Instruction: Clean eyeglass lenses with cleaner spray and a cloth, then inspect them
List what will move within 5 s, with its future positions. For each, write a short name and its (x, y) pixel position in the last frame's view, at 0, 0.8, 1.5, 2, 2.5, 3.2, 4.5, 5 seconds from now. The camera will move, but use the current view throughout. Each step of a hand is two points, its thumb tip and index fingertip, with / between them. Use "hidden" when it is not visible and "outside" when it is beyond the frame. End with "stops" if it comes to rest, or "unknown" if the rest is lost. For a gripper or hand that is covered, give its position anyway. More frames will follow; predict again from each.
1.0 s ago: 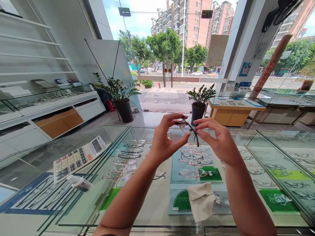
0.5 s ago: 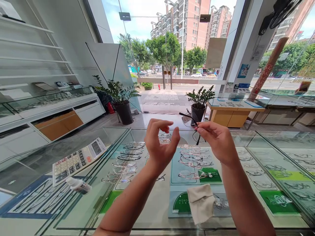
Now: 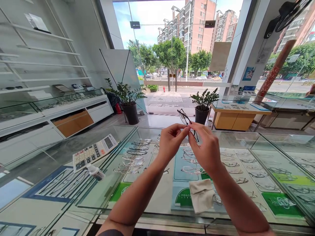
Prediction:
black-framed eyeglasses: (188, 124) (160, 163) (157, 162) stops
thin metal-framed eyeglasses: hidden hidden hidden (163, 149) (164, 148) (189, 143) (187, 142) (193, 142)
left hand: (190, 128)/(188, 131) (160, 160)/(161, 160) (161, 161)/(160, 160) (163, 155)/(163, 152) (165, 152)/(163, 152) (187, 142)/(184, 144) (182, 142)/(181, 144) (185, 145)/(183, 148)
right hand: (190, 133)/(186, 128) (229, 189)/(225, 186) (234, 191)/(231, 186) (237, 192)/(232, 183) (237, 194)/(231, 185) (201, 149)/(196, 148) (197, 144)/(196, 147) (208, 140)/(207, 140)

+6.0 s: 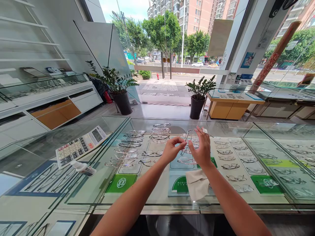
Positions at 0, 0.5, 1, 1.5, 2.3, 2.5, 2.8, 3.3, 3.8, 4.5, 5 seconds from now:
thin metal-framed eyeglasses: (191, 138) (188, 136) (185, 134) (189, 136) (189, 141) (190, 141) (191, 139) (194, 134) (183, 144) (181, 143) (188, 138)
small white spray bottle: (84, 168) (84, 168) (84, 168) (84, 168) (84, 168) (84, 168) (83, 168) (166, 135) (162, 142) (171, 145) (158, 135)
left hand: (188, 143)/(185, 145) (182, 137)/(179, 140) (176, 133)/(173, 136) (186, 141)/(183, 142) (92, 163)/(49, 169) (95, 164)/(64, 165) (96, 164)/(88, 163) (166, 129)/(166, 135) (157, 127)/(164, 145) (173, 136)/(172, 148) (181, 144)/(173, 155)
right hand: (191, 140)/(193, 130) (195, 141)/(195, 128) (190, 141)/(191, 133) (182, 146)/(180, 141) (187, 143)/(186, 137) (189, 142)/(187, 136) (190, 140)/(188, 135) (193, 138)/(190, 134) (187, 144)/(181, 141) (183, 151)/(176, 150) (189, 143)/(181, 140)

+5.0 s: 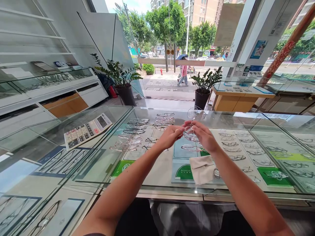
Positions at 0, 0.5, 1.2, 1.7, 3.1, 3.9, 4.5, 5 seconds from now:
thin metal-framed eyeglasses: (192, 121) (197, 120) (196, 118) (199, 117) (204, 114) (191, 127) (185, 128) (185, 126)
small white spray bottle: (160, 117) (149, 109) (147, 118) (149, 120) stops
beige cleaning cloth: (203, 169) (203, 169) (203, 169) (203, 169) (203, 166) (177, 124) (180, 127) (181, 127)
left hand: (185, 127)/(176, 139) (155, 112)/(153, 113) (151, 121)/(149, 119) (151, 116)/(142, 109) (203, 149)/(200, 155) (176, 117)/(171, 123) (177, 118)/(178, 124) (186, 126)/(179, 123)
right hand: (193, 126)/(185, 124) (200, 121)/(192, 119) (200, 121)/(193, 119) (203, 119)/(195, 117) (206, 116)/(199, 115) (196, 127)/(187, 129) (188, 129)/(181, 134) (186, 132)/(181, 137)

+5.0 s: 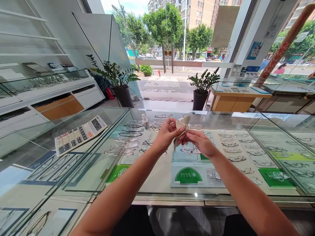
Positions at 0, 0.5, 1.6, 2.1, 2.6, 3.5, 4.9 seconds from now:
left hand: (186, 128)/(178, 125) (183, 126)/(182, 128) (188, 132)/(184, 129) (187, 133)/(182, 129) (187, 131)/(182, 130) (189, 133)/(184, 129) (187, 134)/(186, 130)
right hand: (186, 134)/(180, 139) (187, 132)/(182, 140) (186, 133)/(181, 139) (185, 136)/(181, 146) (186, 134)/(181, 143) (185, 135)/(181, 140) (187, 134)/(184, 141)

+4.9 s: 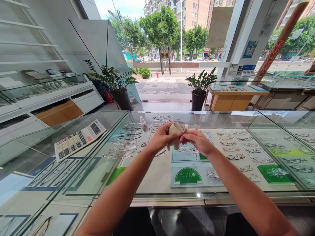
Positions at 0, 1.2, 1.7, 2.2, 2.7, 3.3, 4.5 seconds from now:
thin metal-framed eyeglasses: (180, 130) (178, 130) (181, 130) (180, 130) (188, 126) stops
beige cleaning cloth: (175, 134) (175, 134) (174, 137) (176, 137) (179, 135) (184, 141) (182, 140)
left hand: (183, 134)/(183, 131) (183, 134)/(180, 134) (180, 132)/(182, 132) (177, 125)/(181, 134) (177, 124)/(180, 127) (185, 132)/(187, 138) (187, 134)/(188, 135)
right hand: (183, 135)/(180, 142) (181, 137)/(180, 144) (184, 134)/(183, 142) (180, 137)/(179, 145) (189, 127)/(185, 132) (193, 123)/(188, 127) (192, 124)/(186, 128)

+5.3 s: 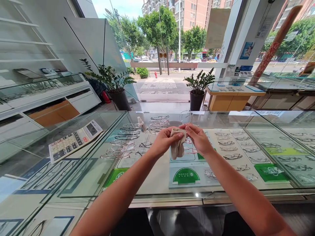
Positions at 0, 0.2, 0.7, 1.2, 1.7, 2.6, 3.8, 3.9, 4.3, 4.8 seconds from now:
right hand: (186, 127)/(180, 128) (187, 126)/(181, 129) (184, 127)/(178, 130) (181, 139)/(175, 128) (183, 134)/(175, 126) (184, 132)/(178, 126) (186, 127)/(182, 128) (187, 127)/(182, 128) (184, 130)/(179, 131) (187, 128)/(183, 128)

